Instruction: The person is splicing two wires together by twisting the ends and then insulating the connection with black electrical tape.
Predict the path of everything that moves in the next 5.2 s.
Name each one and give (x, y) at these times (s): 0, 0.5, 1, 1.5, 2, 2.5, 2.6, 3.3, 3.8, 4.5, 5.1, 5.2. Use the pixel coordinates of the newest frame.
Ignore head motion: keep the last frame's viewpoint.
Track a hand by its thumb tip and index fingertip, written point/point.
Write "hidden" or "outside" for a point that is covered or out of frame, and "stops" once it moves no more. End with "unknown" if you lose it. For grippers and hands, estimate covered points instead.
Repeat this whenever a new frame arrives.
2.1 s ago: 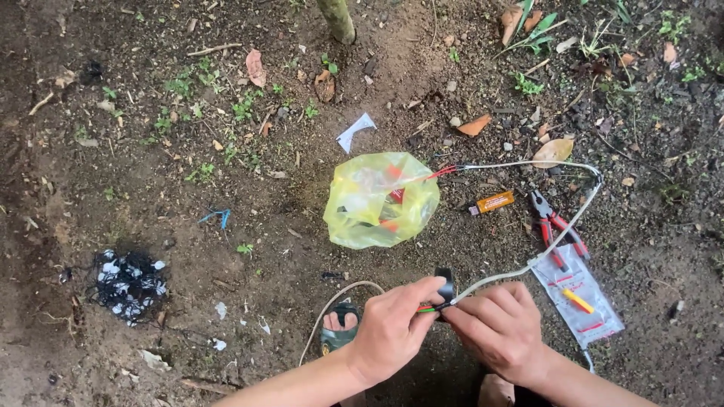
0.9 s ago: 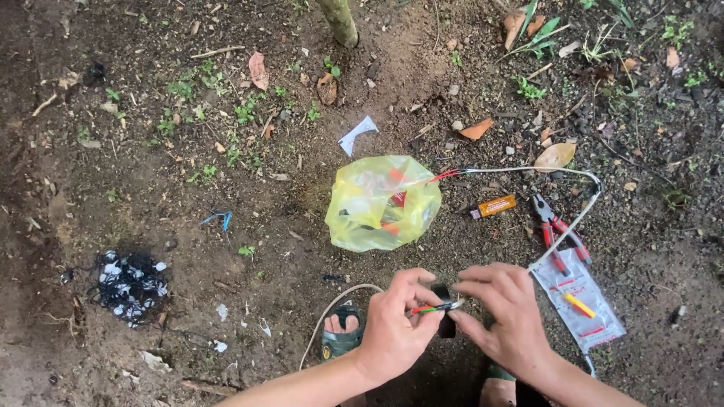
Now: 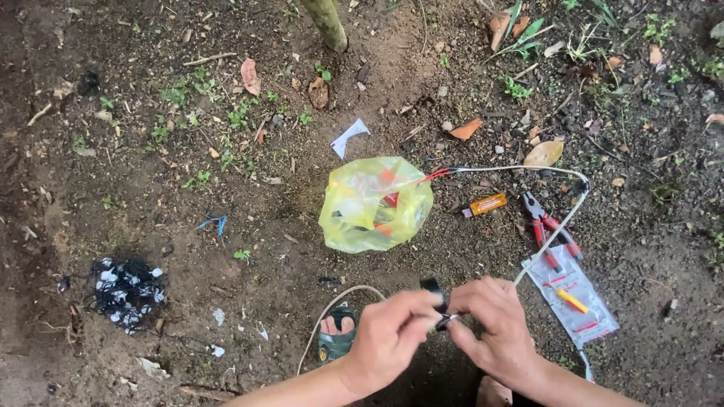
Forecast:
white electrical cable: (452, 318) (448, 327) (444, 333) (444, 338) (442, 337) (441, 332) (443, 333) (456, 322) (449, 334) (449, 287) (449, 276) (454, 277)
black electrical tape roll: (432, 292) (433, 300) (433, 305) (439, 309) (437, 310) (436, 310) (437, 318) (444, 351) (442, 327) (440, 288) (440, 271) (441, 271)
small yellow utility knife: (571, 301) (571, 301) (571, 301) (571, 301) (571, 301) (571, 301) (571, 301) (571, 301) (571, 301) (529, 314) (496, 325) (476, 317)
left hand: (433, 320)/(438, 303) (429, 330)/(435, 325) (425, 328)/(434, 328) (429, 338)/(437, 335) (431, 334)/(433, 334) (431, 326)/(432, 328) (430, 328)/(431, 330) (429, 329)/(433, 335) (426, 344)/(428, 350) (422, 299)/(426, 301) (423, 288)/(430, 291) (426, 289)/(432, 294)
right hand: (447, 318)/(450, 314) (442, 325)/(445, 320) (439, 333)/(443, 325) (443, 339)/(449, 330) (448, 339)/(444, 331) (443, 342)/(442, 327) (446, 341)/(444, 328) (439, 326)/(431, 312) (451, 319)/(437, 302) (548, 289)/(549, 281) (484, 310)/(467, 274) (465, 308)/(450, 270)

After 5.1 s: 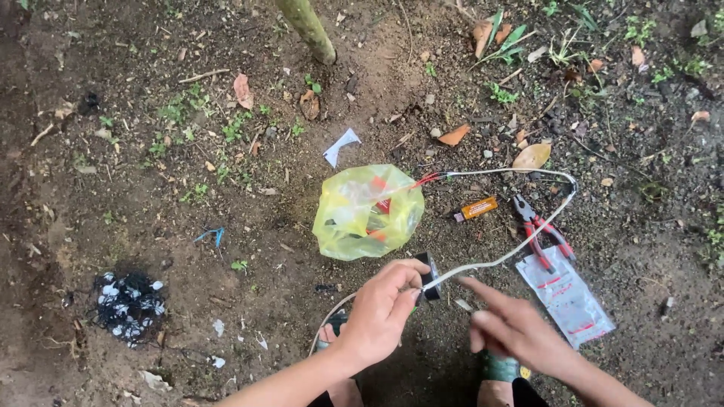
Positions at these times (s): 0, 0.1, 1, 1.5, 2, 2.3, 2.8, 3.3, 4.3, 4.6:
white electrical cable: (438, 280) (442, 281) (450, 298) (475, 331) (449, 300) (501, 371) (438, 281) (447, 322) (453, 349) (516, 295)
black electrical tape roll: (428, 276) (429, 276) (437, 277) (453, 311) (459, 303) (456, 297) (555, 272) (545, 275) stops
small yellow utility knife: (489, 328) (467, 321) (482, 353) (492, 331) hidden hidden hidden (557, 307) stops
left hand: (412, 293)/(419, 296) (416, 294)/(422, 298) (426, 303)/(432, 302) (448, 334)/(448, 340) (428, 308)/(433, 314) (465, 365)/(463, 377) (415, 291)/(418, 293) (433, 321)/(427, 316) (442, 347)/(427, 313) (444, 342)/(443, 315)
right hand: (476, 313)/(459, 278) (457, 312)/(441, 274) (451, 308)/(434, 296) (466, 285)/(455, 294) (441, 312)/(457, 324) (447, 317)/(463, 320) (535, 296)/(555, 281) (448, 305)/(463, 316) (438, 329)/(440, 342) (436, 339)/(444, 341)

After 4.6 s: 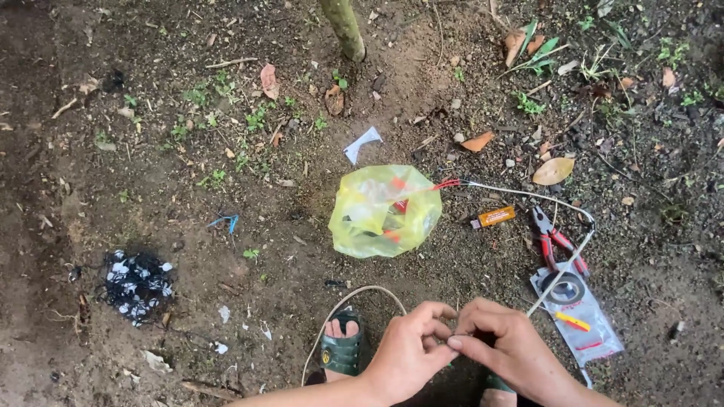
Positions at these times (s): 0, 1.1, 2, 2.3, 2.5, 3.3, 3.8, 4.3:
white electrical cable: (535, 305) (463, 358) (460, 359) (460, 365) (462, 365) (476, 322) (472, 315) (472, 316)
left hand: (458, 347)/(458, 320) (441, 352)/(458, 354) (451, 361)/(453, 320) (454, 368)/(464, 339) (456, 365)/(466, 336) (458, 329)/(464, 324) (449, 325)/(460, 320) (451, 327)/(456, 319)
right hand: (449, 343)/(457, 345) (469, 361)/(466, 361) (473, 371)/(459, 364) (472, 382)/(460, 374) (461, 377)/(461, 360) (452, 348)/(453, 349) (459, 350)/(468, 354) (454, 350)/(467, 355)

